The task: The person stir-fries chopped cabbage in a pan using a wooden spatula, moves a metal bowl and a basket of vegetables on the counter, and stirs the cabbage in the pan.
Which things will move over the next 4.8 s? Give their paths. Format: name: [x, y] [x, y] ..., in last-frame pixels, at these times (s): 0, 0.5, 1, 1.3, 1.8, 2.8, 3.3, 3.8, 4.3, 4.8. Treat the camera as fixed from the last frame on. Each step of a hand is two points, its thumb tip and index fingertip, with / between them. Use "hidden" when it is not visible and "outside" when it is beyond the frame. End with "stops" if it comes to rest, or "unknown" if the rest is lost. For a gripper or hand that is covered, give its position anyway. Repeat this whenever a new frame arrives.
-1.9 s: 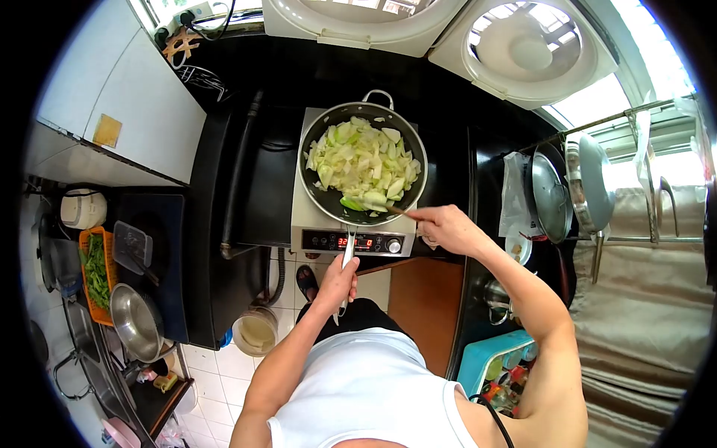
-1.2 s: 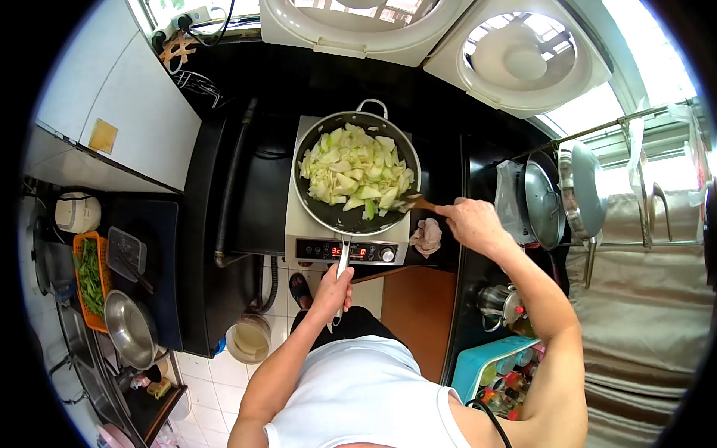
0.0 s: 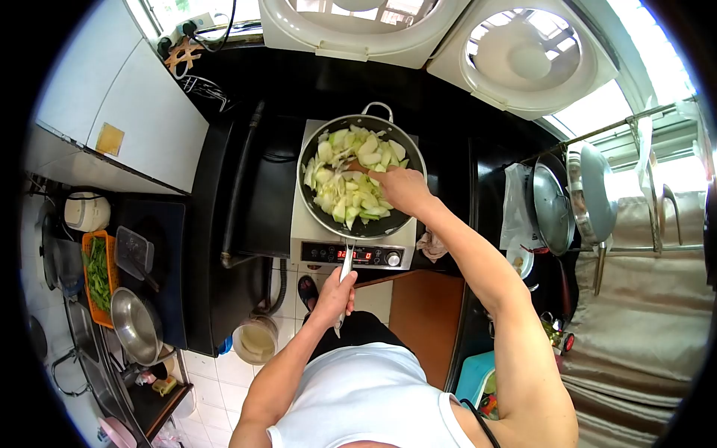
wooden spatula: [363, 169] [379, 157] [386, 165] [409, 172] [406, 198] [358, 148] [345, 174] [351, 181] [372, 198] [383, 200]
chopped cabbage: [354, 175] [361, 185] [360, 184] [362, 186] [356, 187] [342, 186] [347, 190] [350, 192] [360, 186] [361, 174]
right hand: [389, 184]/[373, 173] [396, 179]/[390, 168] [403, 185]/[398, 173] [418, 197]/[416, 184] [417, 219]/[417, 207] [375, 175]/[371, 160] [371, 187]/[360, 178] [382, 198]/[366, 189] [407, 215]/[393, 203] [405, 219]/[398, 209]

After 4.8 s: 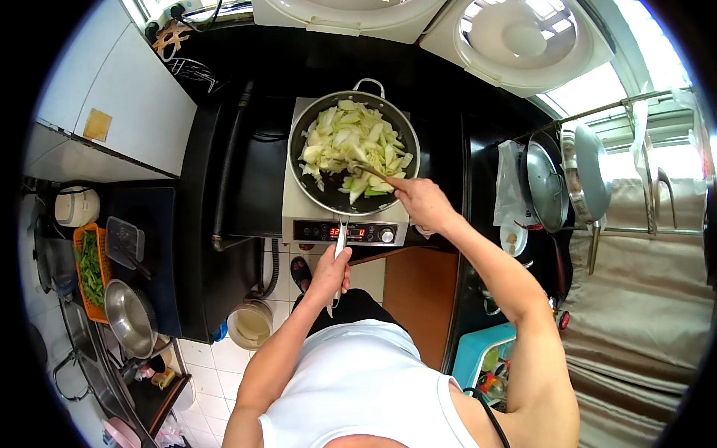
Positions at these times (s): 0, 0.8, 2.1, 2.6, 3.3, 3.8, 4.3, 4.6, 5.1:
wooden spatula: [376, 174] [377, 157] [395, 163] [409, 193] [362, 160] [359, 162] [362, 153] [373, 131] [372, 125]
chopped cabbage: [353, 148] [348, 141] [347, 154] [343, 152] [336, 142] [343, 145] [347, 150] [347, 155] [345, 156]
right hand: [399, 192]/[391, 182] [400, 174]/[391, 165] [423, 173]/[409, 169] [433, 205]/[420, 195] [390, 177]/[379, 165] [389, 172]/[371, 166] [389, 166]/[378, 158] [395, 150]/[386, 137] [391, 152]/[381, 136]

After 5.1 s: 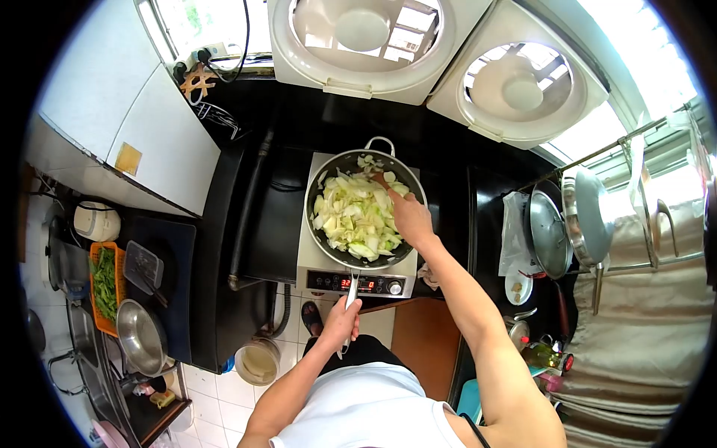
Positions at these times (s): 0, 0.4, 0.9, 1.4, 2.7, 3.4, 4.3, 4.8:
wooden spatula: [383, 184] [386, 191] [354, 192] [354, 214] [377, 243] [400, 258] [379, 200] [432, 229]
right hand: [400, 210]/[391, 194] [400, 214]/[393, 198] [367, 216]/[366, 202] [378, 226]/[367, 218] [409, 260]/[397, 250] [423, 268]/[412, 261] [394, 222]/[390, 209] [451, 237]/[439, 233]

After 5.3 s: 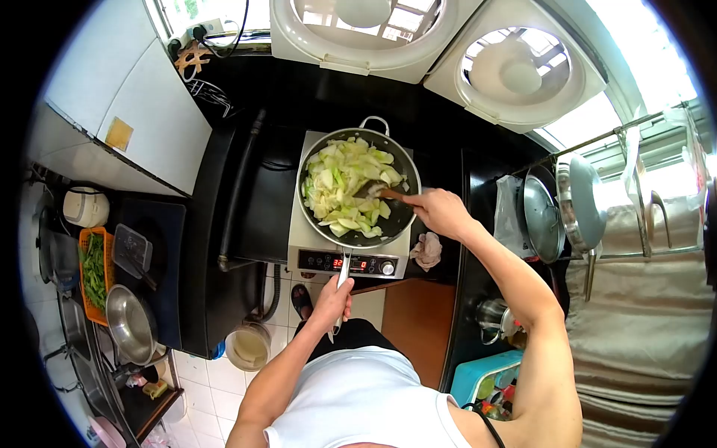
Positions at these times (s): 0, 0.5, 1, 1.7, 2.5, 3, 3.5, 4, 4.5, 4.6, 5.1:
wooden spatula: [394, 195] [376, 205] [382, 179] [392, 185] [409, 211] [416, 229] [383, 193] [356, 173] [360, 178] [367, 168] [374, 170]
right hand: [419, 210]/[408, 199] [394, 225]/[387, 214] [402, 203]/[397, 190] [409, 204]/[406, 192] [432, 223]/[420, 216] [437, 238]/[426, 230] [408, 210]/[399, 200] [376, 189]/[368, 180] [378, 193]/[373, 183] [378, 189]/[374, 178] [383, 191]/[380, 177]

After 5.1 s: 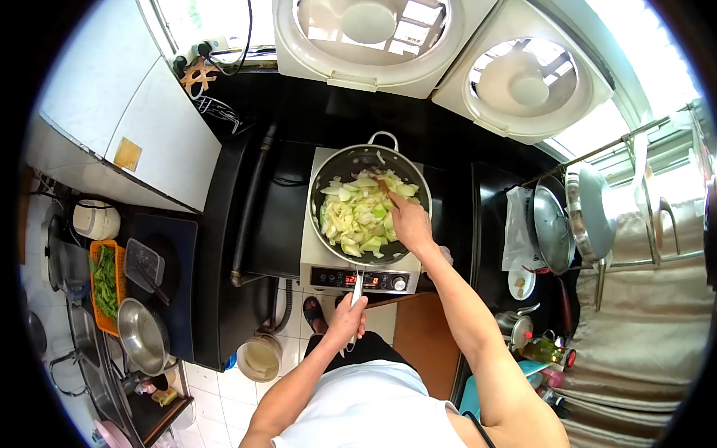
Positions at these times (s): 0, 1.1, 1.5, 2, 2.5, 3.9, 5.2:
wooden spatula: [384, 187] [352, 207] [356, 224] [375, 234] [378, 240] [409, 243] [436, 213]
right hand: [394, 208]/[390, 194] [381, 223]/[368, 214] [389, 241]/[374, 229] [410, 248]/[392, 237] [409, 252]/[398, 245] [435, 247]/[421, 244] [454, 229]/[446, 219]

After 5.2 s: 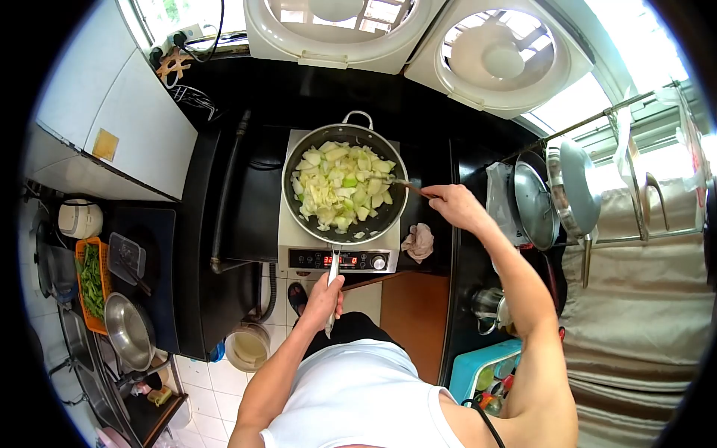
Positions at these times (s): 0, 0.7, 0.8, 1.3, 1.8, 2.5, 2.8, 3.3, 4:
wooden spatula: [411, 187] [390, 201] [396, 189] [401, 181] [381, 182] [368, 172] [341, 162] [332, 179] [355, 207]
left hand: [341, 277]/[341, 285] [342, 276]/[341, 286] [342, 275]/[341, 285] [342, 276]/[341, 286] [342, 276]/[341, 286] [342, 276]/[341, 284] [342, 277]/[341, 284] [341, 277]/[340, 286] [340, 276]/[329, 271]
right hand: [430, 202]/[421, 193] [408, 224]/[405, 213] [410, 213]/[406, 201] [409, 205]/[408, 193] [394, 200]/[392, 188] [379, 193]/[375, 176] [358, 185]/[351, 171] [360, 197]/[347, 187] [388, 226]/[375, 208]

